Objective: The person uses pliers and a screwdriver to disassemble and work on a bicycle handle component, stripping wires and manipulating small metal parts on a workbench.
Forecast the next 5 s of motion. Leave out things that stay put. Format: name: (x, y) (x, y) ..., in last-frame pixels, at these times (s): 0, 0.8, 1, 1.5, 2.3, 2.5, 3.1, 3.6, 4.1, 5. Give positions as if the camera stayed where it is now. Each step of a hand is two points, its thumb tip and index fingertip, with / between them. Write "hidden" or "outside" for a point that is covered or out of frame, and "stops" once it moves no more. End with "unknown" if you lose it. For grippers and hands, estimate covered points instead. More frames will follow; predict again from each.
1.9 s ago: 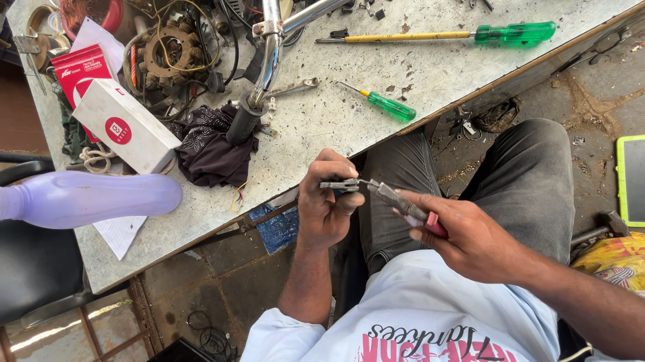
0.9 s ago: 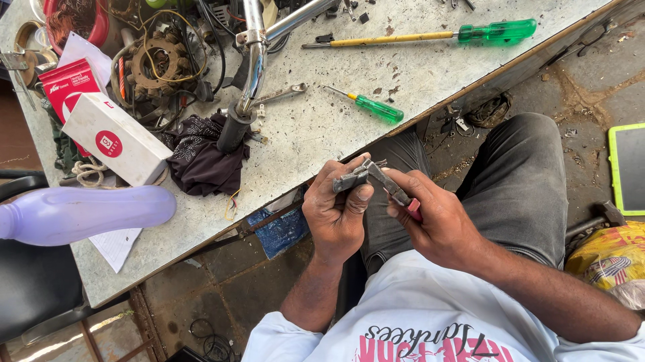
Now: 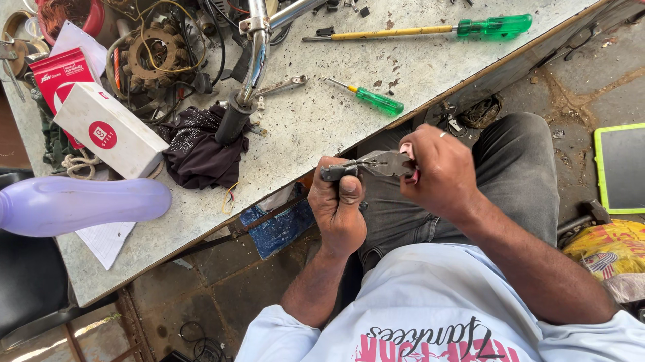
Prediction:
red-handled pliers: (397, 164) (376, 205) (374, 218) (371, 234) (373, 247) (368, 239) (368, 225) (365, 234) (377, 197) (424, 110)
black metal brake lever: (341, 171) (318, 203) (317, 208) (315, 221) (327, 216) (325, 209) (324, 196) (325, 195) (312, 168) (297, 157)
left hand: (350, 179)/(354, 181) (302, 211)/(335, 201) (300, 217)/(334, 209) (302, 232)/(330, 210) (306, 230)/(346, 198) (304, 219)/(338, 189) (300, 196)/(332, 180) (297, 179)/(334, 178) (286, 174)/(327, 151) (315, 142)/(319, 131)
right hand: (404, 161)/(407, 149) (387, 208)/(380, 191) (381, 223)/(375, 213) (365, 248)/(371, 236) (366, 287)/(379, 270) (364, 283)/(381, 265) (357, 268)/(382, 254) (357, 291)/(372, 268) (360, 244)/(374, 236) (409, 145)/(425, 108)

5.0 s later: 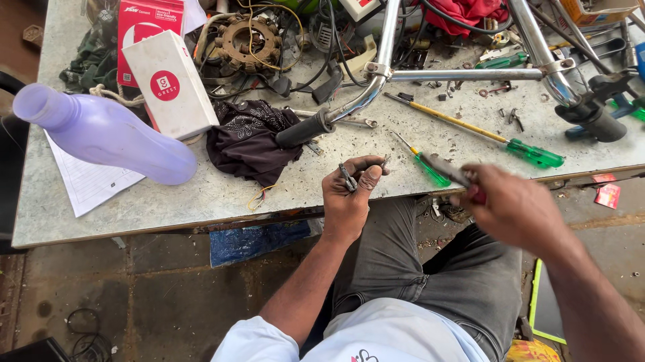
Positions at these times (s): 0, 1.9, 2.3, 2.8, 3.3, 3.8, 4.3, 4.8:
red-handled pliers: (460, 179) (465, 144) stops
black metal brake lever: (350, 178) hidden (420, 219) (407, 219) (425, 213) (423, 215) (430, 200) (430, 199)
right hand: (450, 203)/(467, 177) outside (457, 288)/(455, 258) (408, 270)/(423, 254) (451, 235)/(451, 250) (451, 237)/(448, 259) (461, 227)/(450, 225) (456, 229)/(450, 225)

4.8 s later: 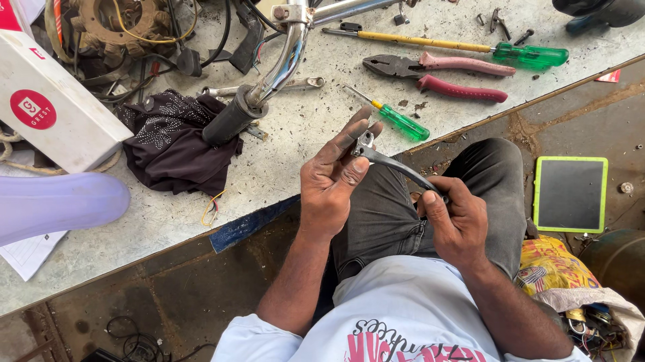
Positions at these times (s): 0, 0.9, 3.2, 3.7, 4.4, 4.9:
black metal brake lever: (394, 166) (391, 168) hidden hidden (500, 232) (347, 189)
left hand: (367, 163)/(363, 124) (350, 151)/(351, 117) (366, 135)/(356, 129) (386, 145)/(375, 142) (353, 182)/(346, 171) (242, 264)/(240, 251)
right hand: (429, 193)/(423, 186) (411, 208)/(415, 192) unknown

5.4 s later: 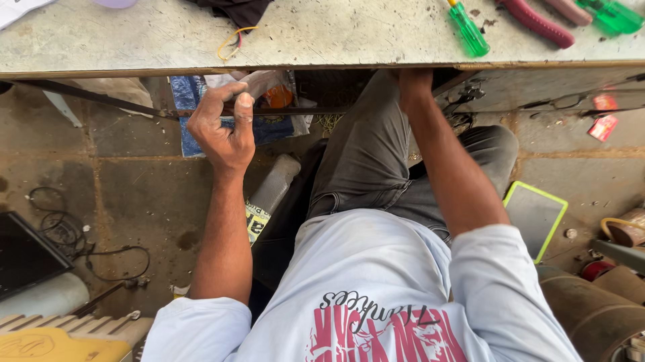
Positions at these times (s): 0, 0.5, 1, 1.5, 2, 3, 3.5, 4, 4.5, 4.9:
chrome handlebar with black grips: outside outside outside outside outside outside outside outside (513, 10) (522, 11)
left hand: (247, 92)/(243, 85) (253, 76)/(259, 59) (447, 67)/(442, 51) outside outside outside outside outside outside outside
right hand: (402, 41)/(402, 36) (418, 113)/(420, 97) (496, 127)/(504, 111) (514, 142)/(527, 127) (566, 88)/(589, 76) outside outside outside (624, 20)/outside (642, 20)/outside

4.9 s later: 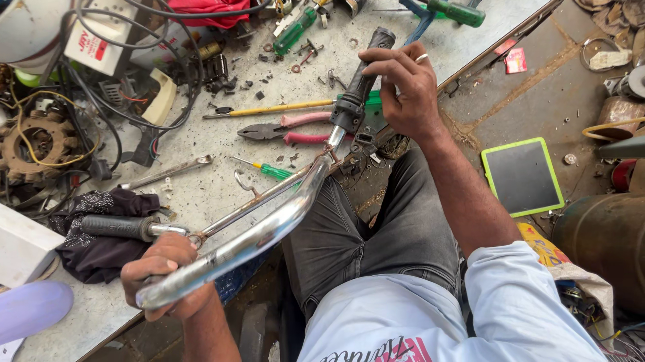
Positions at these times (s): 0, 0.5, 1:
chrome handlebar with black grips: (264, 206) (271, 197) (271, 195)
left hand: (162, 289)/(166, 264) (191, 318)/(186, 264) (205, 303)/(197, 260)

